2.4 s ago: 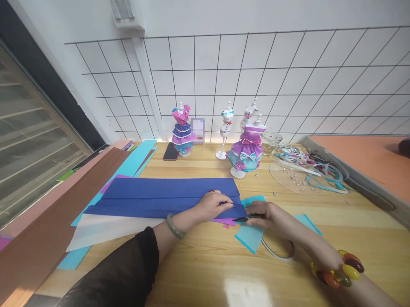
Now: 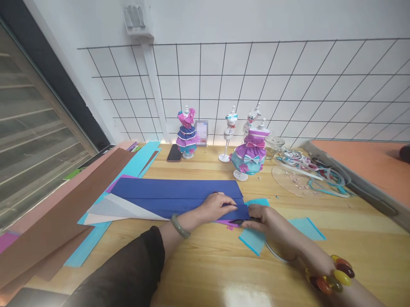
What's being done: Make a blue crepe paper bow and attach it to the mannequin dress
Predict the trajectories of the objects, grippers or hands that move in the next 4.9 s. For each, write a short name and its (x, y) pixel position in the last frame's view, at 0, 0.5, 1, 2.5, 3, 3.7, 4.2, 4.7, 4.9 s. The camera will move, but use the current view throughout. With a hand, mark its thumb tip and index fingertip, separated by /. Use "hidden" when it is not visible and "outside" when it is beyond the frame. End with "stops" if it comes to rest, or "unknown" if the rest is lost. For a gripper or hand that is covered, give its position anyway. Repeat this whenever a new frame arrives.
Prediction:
small black and yellow thread snips: (244, 222) (243, 222) (240, 222) (235, 221) (234, 222) (229, 221) (227, 222) (224, 221) (223, 222)
left hand: (237, 209)/(238, 208) (237, 208)/(238, 208) (236, 208)/(238, 207) (237, 208)/(237, 207) (229, 208)/(233, 196) (214, 210)/(216, 202) stops
right hand: (242, 224)/(253, 230) (239, 224)/(249, 231) (237, 224)/(245, 230) (232, 226)/(231, 229) (232, 228)/(227, 227) (228, 226)/(228, 228) (228, 227)/(226, 227) (224, 226)/(220, 224) (223, 226)/(220, 226)

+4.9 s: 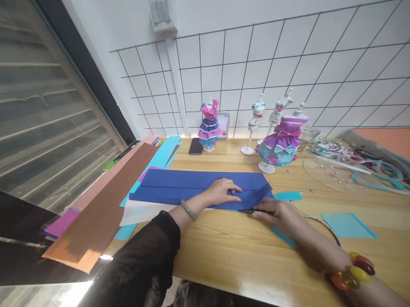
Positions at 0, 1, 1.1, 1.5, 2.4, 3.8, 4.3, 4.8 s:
dark blue crepe paper sheet: (197, 188) (198, 187) (197, 187) (197, 187) (198, 187) (204, 189) (203, 178) (205, 178)
small black and yellow thread snips: (253, 211) (246, 211) (246, 211) (244, 212) (239, 212) hidden (393, 232) (393, 232)
left hand: (242, 202)/(243, 192) (242, 202)/(243, 192) (241, 202)/(243, 193) (241, 202)/(242, 193) (240, 201)/(242, 192) (217, 176)/(215, 170) (211, 168)/(204, 167) (212, 167)/(210, 161)
right hand: (254, 214)/(249, 215) (247, 213)/(243, 212) (247, 213)/(243, 212) (245, 214)/(242, 213) (241, 214)/(237, 212) unknown

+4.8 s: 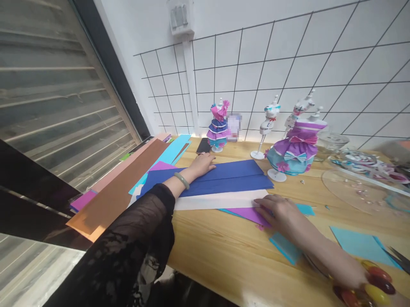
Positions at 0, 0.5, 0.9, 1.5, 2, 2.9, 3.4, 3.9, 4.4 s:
left hand: (217, 168)/(216, 162) (210, 189)/(208, 184) (210, 192)/(206, 188) (212, 193)/(208, 189) (211, 195)/(207, 191) (214, 189)/(212, 184) (218, 193)/(215, 184) (218, 194)/(215, 184) (171, 196)/(169, 193)
right hand: (259, 206)/(254, 205) (240, 200)/(232, 194) (228, 200)/(227, 193) (228, 201)/(227, 193) (229, 201)/(228, 194) (238, 196)/(237, 189) (233, 198)/(229, 193) (226, 204)/(223, 195) (226, 206)/(224, 196)

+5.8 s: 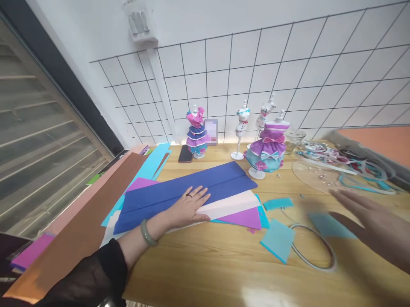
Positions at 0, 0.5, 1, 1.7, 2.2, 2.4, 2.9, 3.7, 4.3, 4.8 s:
small black and yellow thread snips: hidden hidden (295, 206) (236, 205) (242, 196) (240, 195) (231, 197) (226, 199) stops
left hand: (208, 219)/(212, 196) (214, 194)/(210, 191) (214, 195)/(213, 194) (211, 192)/(212, 192) (211, 191)/(212, 192) (211, 192)/(212, 192) (211, 192)/(212, 192) (214, 194)/(214, 186) stops

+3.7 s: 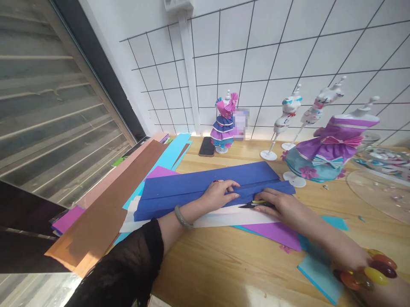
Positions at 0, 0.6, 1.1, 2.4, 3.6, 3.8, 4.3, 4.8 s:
small black and yellow thread snips: (254, 205) (252, 204) (253, 203) (249, 206) (245, 206) (245, 206) (242, 205) (241, 206)
left hand: (239, 196)/(240, 187) (240, 200)/(241, 189) (240, 199)/(241, 189) (240, 199)/(241, 191) (229, 200)/(232, 194) (222, 204)/(227, 199) stops
right hand: (256, 208)/(255, 204) (256, 207)/(254, 204) (256, 205)/(256, 205) (252, 209)/(252, 206) (248, 209)/(248, 207) (248, 210)/(249, 208) (244, 208)/(245, 206) (243, 209)/(245, 207)

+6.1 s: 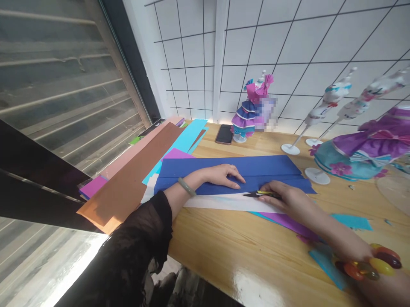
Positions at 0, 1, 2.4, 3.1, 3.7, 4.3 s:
left hand: (240, 189)/(247, 186) (236, 190)/(243, 188) (243, 184)/(240, 182) (244, 185)/(239, 183) (245, 188)/(243, 179) (244, 189)/(244, 179)
right hand: (262, 198)/(262, 194) (259, 199)/(259, 196) (260, 197)/(259, 195) (261, 199)/(260, 195) (254, 198)/(258, 190) (253, 197)/(255, 195)

